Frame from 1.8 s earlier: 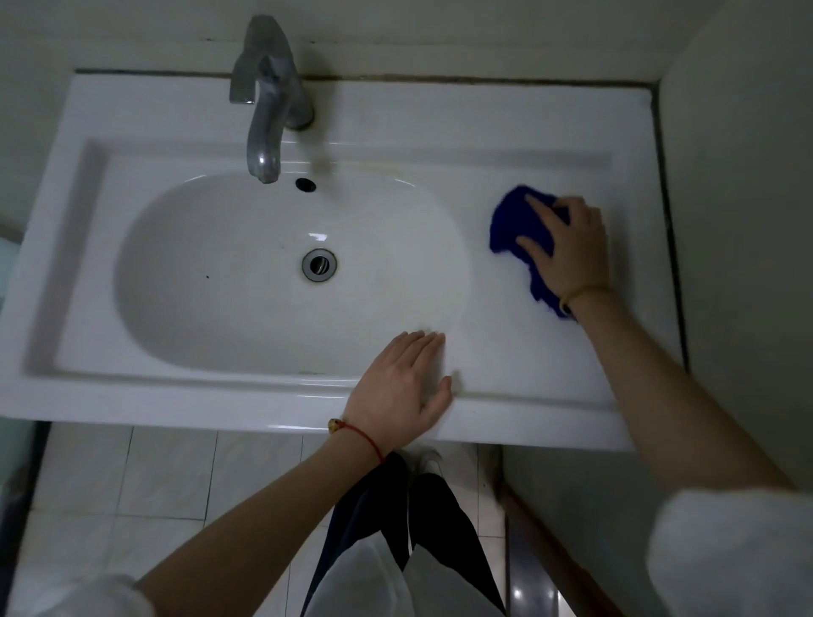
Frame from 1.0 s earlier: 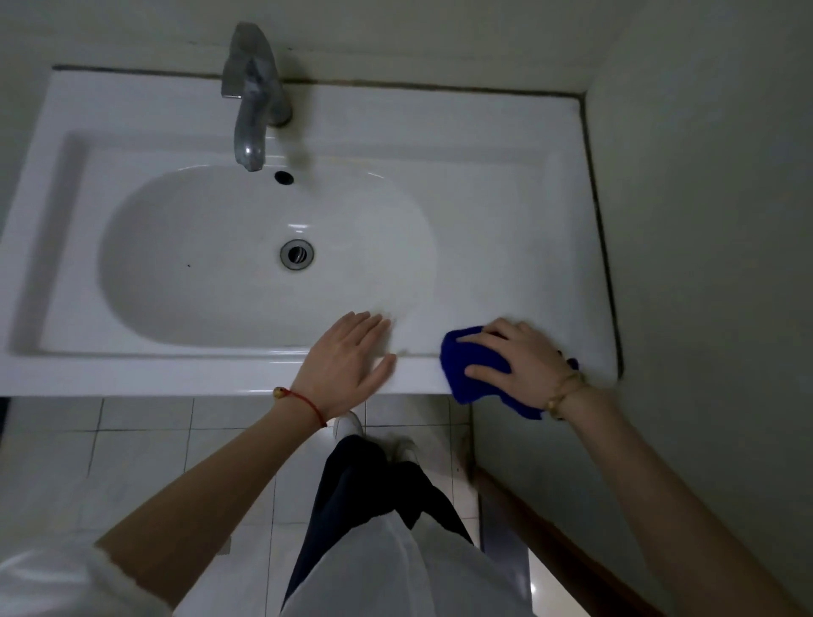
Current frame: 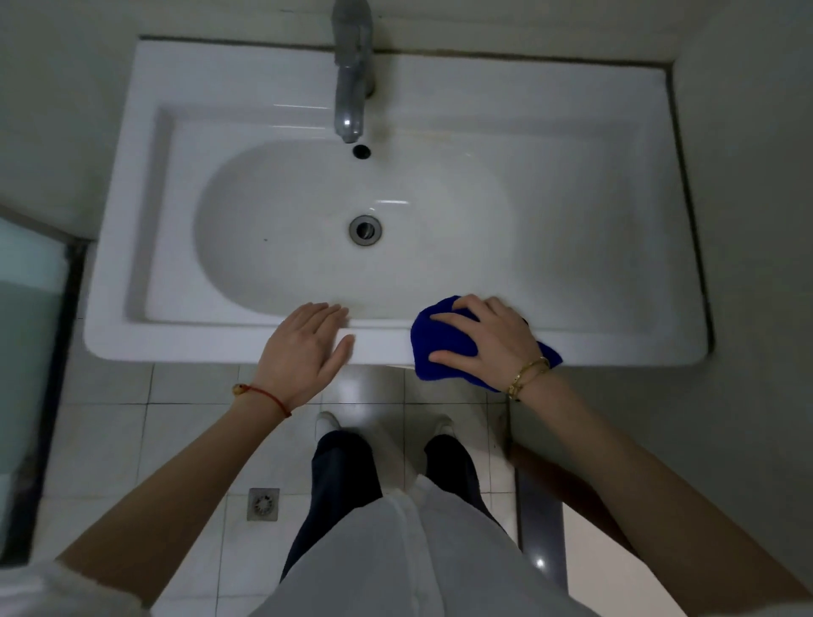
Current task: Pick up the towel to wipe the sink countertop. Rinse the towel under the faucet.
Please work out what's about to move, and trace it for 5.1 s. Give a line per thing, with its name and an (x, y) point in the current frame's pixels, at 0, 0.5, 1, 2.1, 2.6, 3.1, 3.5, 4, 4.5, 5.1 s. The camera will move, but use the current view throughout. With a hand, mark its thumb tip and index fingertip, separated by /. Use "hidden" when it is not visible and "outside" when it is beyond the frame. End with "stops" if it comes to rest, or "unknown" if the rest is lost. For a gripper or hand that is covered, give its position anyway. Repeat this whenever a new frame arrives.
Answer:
blue towel: (455, 341) (344, 343) (234, 336) (345, 228) (329, 185) (348, 183) (353, 179) (356, 176) (343, 185) (362, 198)
left hand: (349, 336)/(339, 319) (201, 336)/(201, 307) (179, 338)/(192, 309) (328, 233)/(330, 206) (315, 196)/(309, 175) (335, 193)/(329, 168) (341, 188)/(334, 163) (341, 184)/(337, 162) (341, 151)/(342, 165) (355, 163)/(349, 160)
right hand: (432, 352)/(436, 314) (318, 351)/(341, 309) (206, 351)/(229, 304) (328, 227)/(345, 194) (348, 66)/(355, 41) (347, 54)/(360, 43) (346, 48)/(358, 40) (373, 39)/(384, 36) (352, 154)/(357, 166) (371, 175)/(377, 178)

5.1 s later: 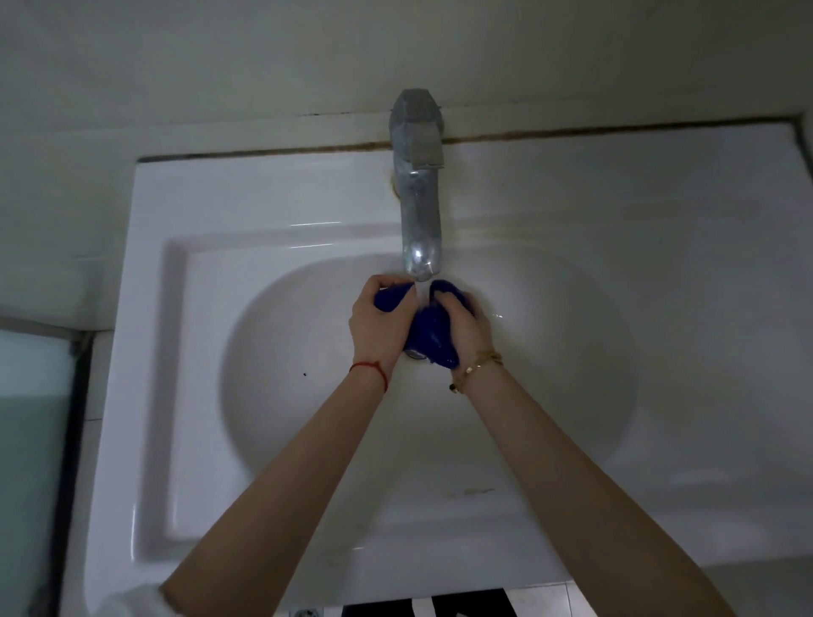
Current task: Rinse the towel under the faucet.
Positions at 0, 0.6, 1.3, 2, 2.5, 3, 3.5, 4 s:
left hand: (415, 285)/(408, 283) (409, 297)/(418, 306) (437, 277)/(417, 284) (401, 281)/(406, 296) (431, 288)/(415, 279) (396, 288)/(395, 312) (409, 299)/(401, 293) (422, 282)/(416, 289)
right hand: (433, 293)/(436, 290) (424, 285)/(421, 308) (441, 274)/(407, 295) (447, 289)/(429, 312) (428, 294)/(398, 310) (432, 303)/(423, 322) (420, 312)/(438, 268) (433, 275)/(416, 298)

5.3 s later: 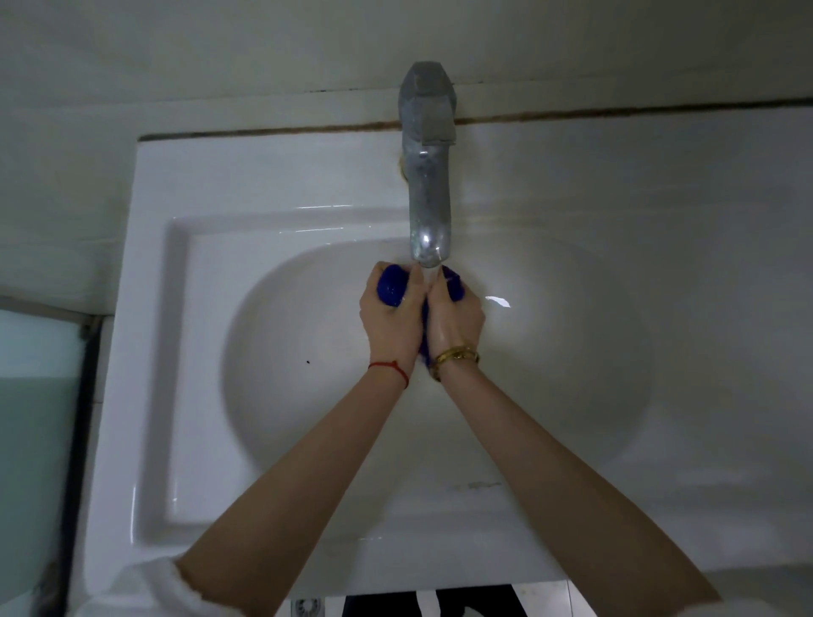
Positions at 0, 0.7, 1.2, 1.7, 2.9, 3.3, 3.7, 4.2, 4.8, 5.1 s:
blue towel: (424, 312) (439, 318) (423, 312) (428, 310) (427, 311) (433, 320) (427, 316) (412, 316) (415, 323) (419, 325)
chrome faucet lever handle: (433, 109) (433, 109) (433, 109) (433, 109) (433, 125) stops
left hand: (421, 269)/(414, 287) (403, 266)/(417, 287) (414, 269)/(420, 286) (403, 265)/(405, 294) (414, 280)/(405, 276) (423, 293)/(422, 282) (411, 292)/(407, 274) (402, 270)/(402, 306) (400, 293)/(388, 319) (379, 276)/(413, 271)
right hand: (432, 263)/(427, 291) (462, 258)/(436, 280) (432, 268)/(430, 298) (442, 278)/(435, 303) (458, 209)/(439, 158) (463, 274)/(453, 295) (432, 281)/(431, 285) (425, 270)/(415, 318) (427, 293)/(424, 320) (450, 269)/(423, 290)

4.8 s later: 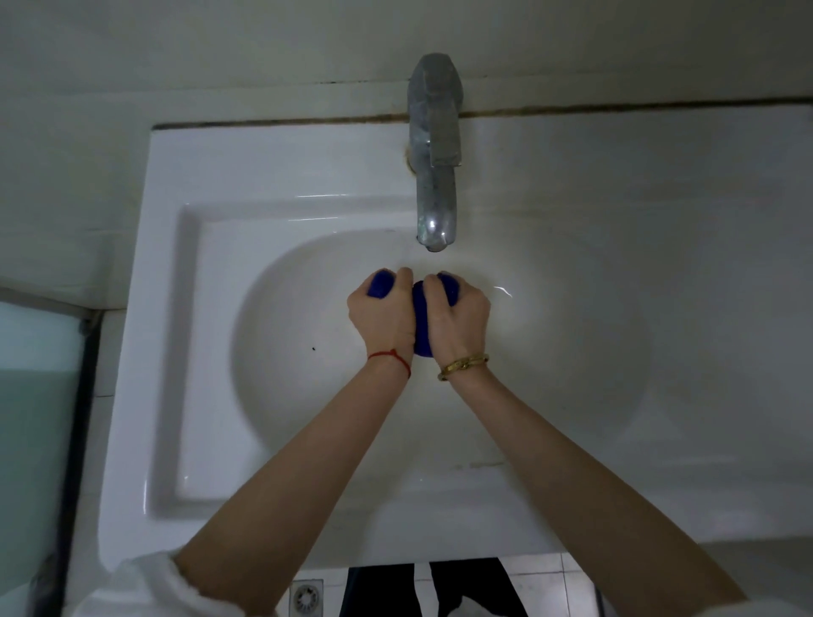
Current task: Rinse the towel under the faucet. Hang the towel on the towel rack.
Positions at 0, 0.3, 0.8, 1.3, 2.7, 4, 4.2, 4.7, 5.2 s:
blue towel: (420, 308) (424, 310) (415, 299) (416, 311) (439, 324) outside outside hidden hidden
left hand: (405, 280)/(395, 303) (386, 261)/(418, 257) (410, 282)/(396, 307) (392, 274)/(394, 302) (436, 289)/(421, 287) outside outside outside unknown
right hand: (432, 279)/(429, 304) (454, 256)/(428, 276) (431, 268)/(429, 318) (414, 269)/(423, 278) (444, 289)/(441, 296) outside outside unknown

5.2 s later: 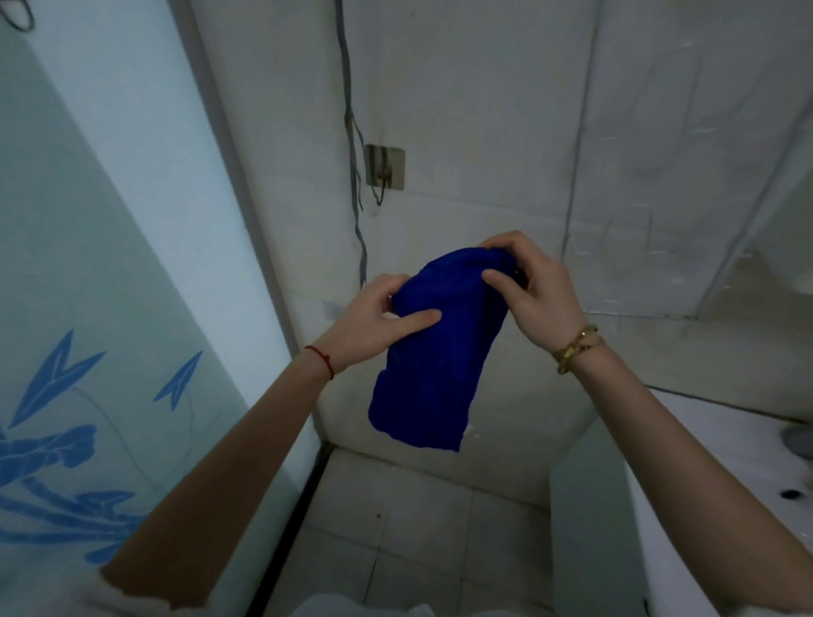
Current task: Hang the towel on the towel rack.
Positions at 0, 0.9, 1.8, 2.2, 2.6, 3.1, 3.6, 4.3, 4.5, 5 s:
blue towel: (438, 350) (409, 336) (349, 351) (377, 312) (404, 273) (466, 37) outside outside outside outside
left hand: (435, 312)/(432, 299) (404, 254)/(376, 259) (421, 164)/(401, 201) (362, 105)/(368, 153) outside/(291, 48) outside unknown
right hand: (488, 267)/(481, 251) (499, 192)/(496, 185) (387, 388)/(431, 329) (445, 354)/(444, 353) (593, 210)/(585, 236) outside unknown

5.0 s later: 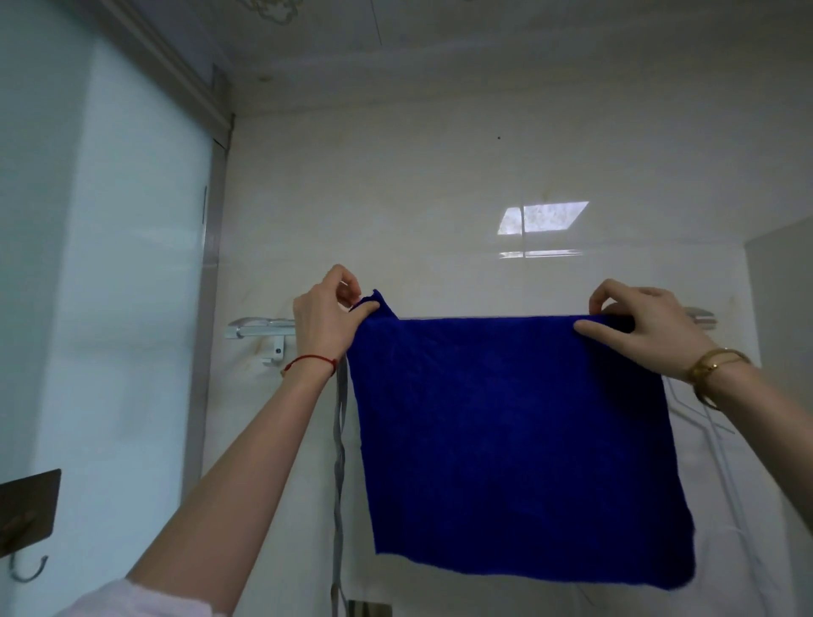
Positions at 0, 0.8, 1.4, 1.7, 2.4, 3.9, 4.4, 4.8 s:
blue towel: (521, 443) (519, 450) (501, 448) (504, 455) (503, 458) (497, 451) stops
left hand: (379, 303)/(359, 295) (368, 321)/(364, 307) (364, 313)/(357, 334) (367, 314)/(363, 344) (364, 315)/(363, 354) (357, 353)/(354, 343) (361, 356)/(359, 343) (348, 341)/(363, 372)
right hand: (574, 322)/(595, 319) (634, 340)/(643, 304) (613, 340)/(627, 327) (612, 351)/(624, 325) (617, 332)/(615, 306) (627, 336)/(649, 328) (631, 343)/(649, 333) (625, 336)/(629, 342)

